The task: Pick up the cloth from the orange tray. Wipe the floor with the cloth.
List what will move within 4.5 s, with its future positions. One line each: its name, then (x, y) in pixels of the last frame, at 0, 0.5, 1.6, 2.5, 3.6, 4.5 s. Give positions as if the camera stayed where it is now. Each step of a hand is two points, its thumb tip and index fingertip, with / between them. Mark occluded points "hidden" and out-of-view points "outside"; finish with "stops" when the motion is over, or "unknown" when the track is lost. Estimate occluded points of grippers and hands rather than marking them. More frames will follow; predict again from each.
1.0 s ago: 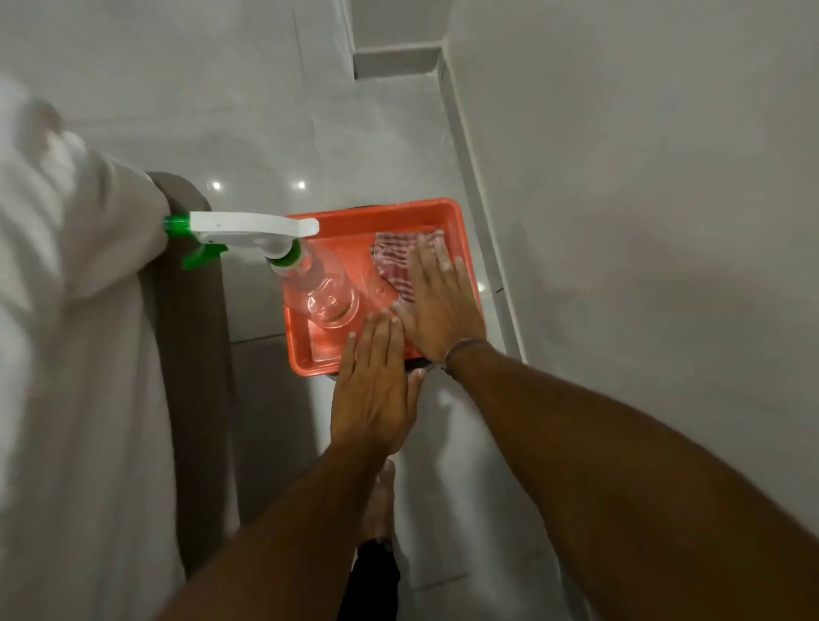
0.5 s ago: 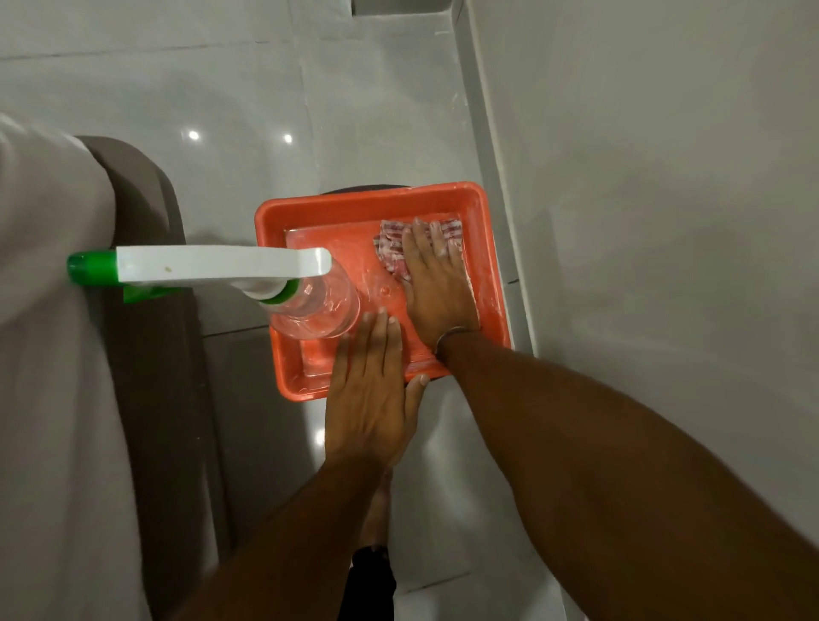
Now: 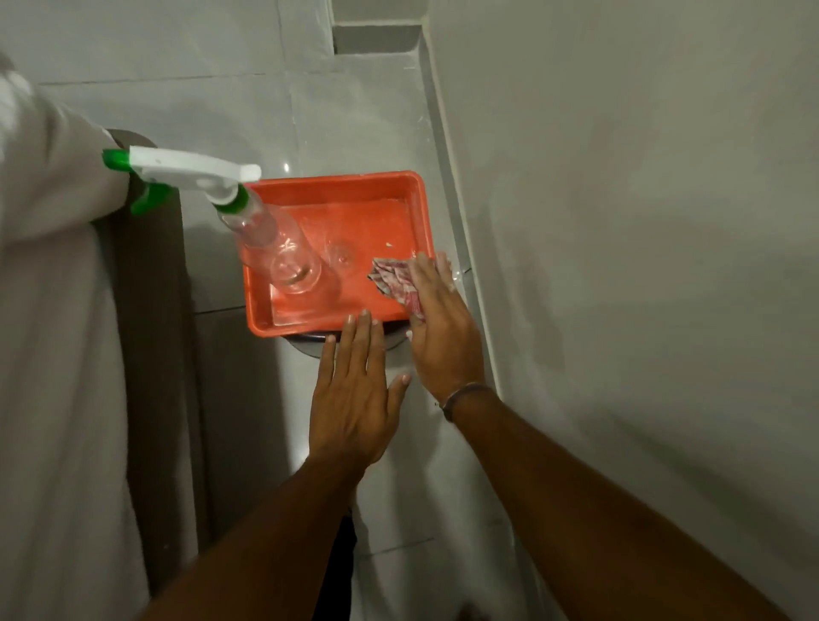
red and white striped cloth: (398, 282) (458, 492) (455, 367) (471, 456) (467, 420) (473, 443)
left hand: (403, 370)/(371, 321) (447, 521)/(416, 472) (417, 458)/(404, 426) stops
right hand: (409, 305)/(420, 264) (462, 510)/(468, 474) (445, 383)/(459, 359) (467, 472)/(476, 447) (461, 433)/(472, 410) (468, 451)/(481, 430)

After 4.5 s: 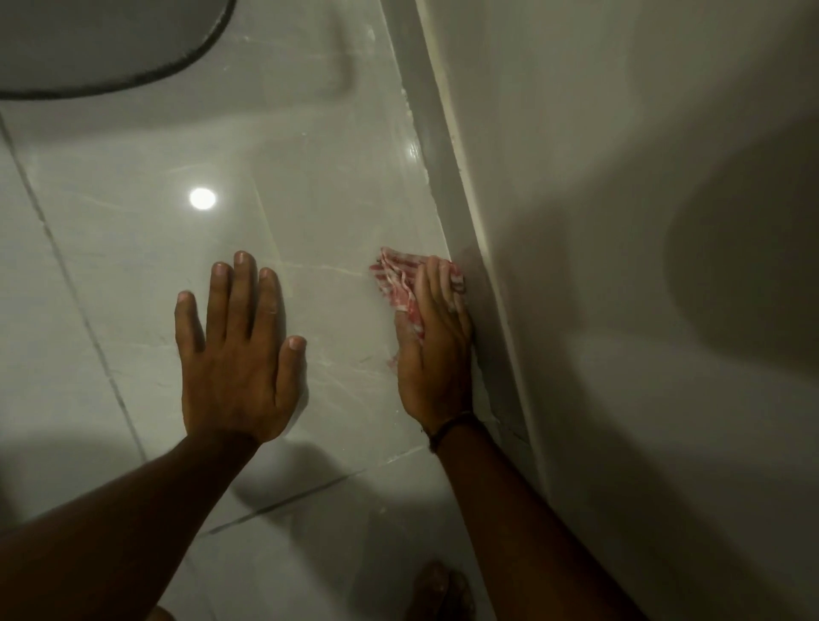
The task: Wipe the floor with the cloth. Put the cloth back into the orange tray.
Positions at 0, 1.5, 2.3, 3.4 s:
red and white striped cloth: (412, 284) (399, 269) (512, 512) hidden
left hand: (292, 335)/(254, 267) (284, 333)/(252, 269) outside/(129, 525) unknown
right hand: (403, 303)/(428, 257) (389, 310)/(416, 253) (520, 564)/(519, 477) unknown

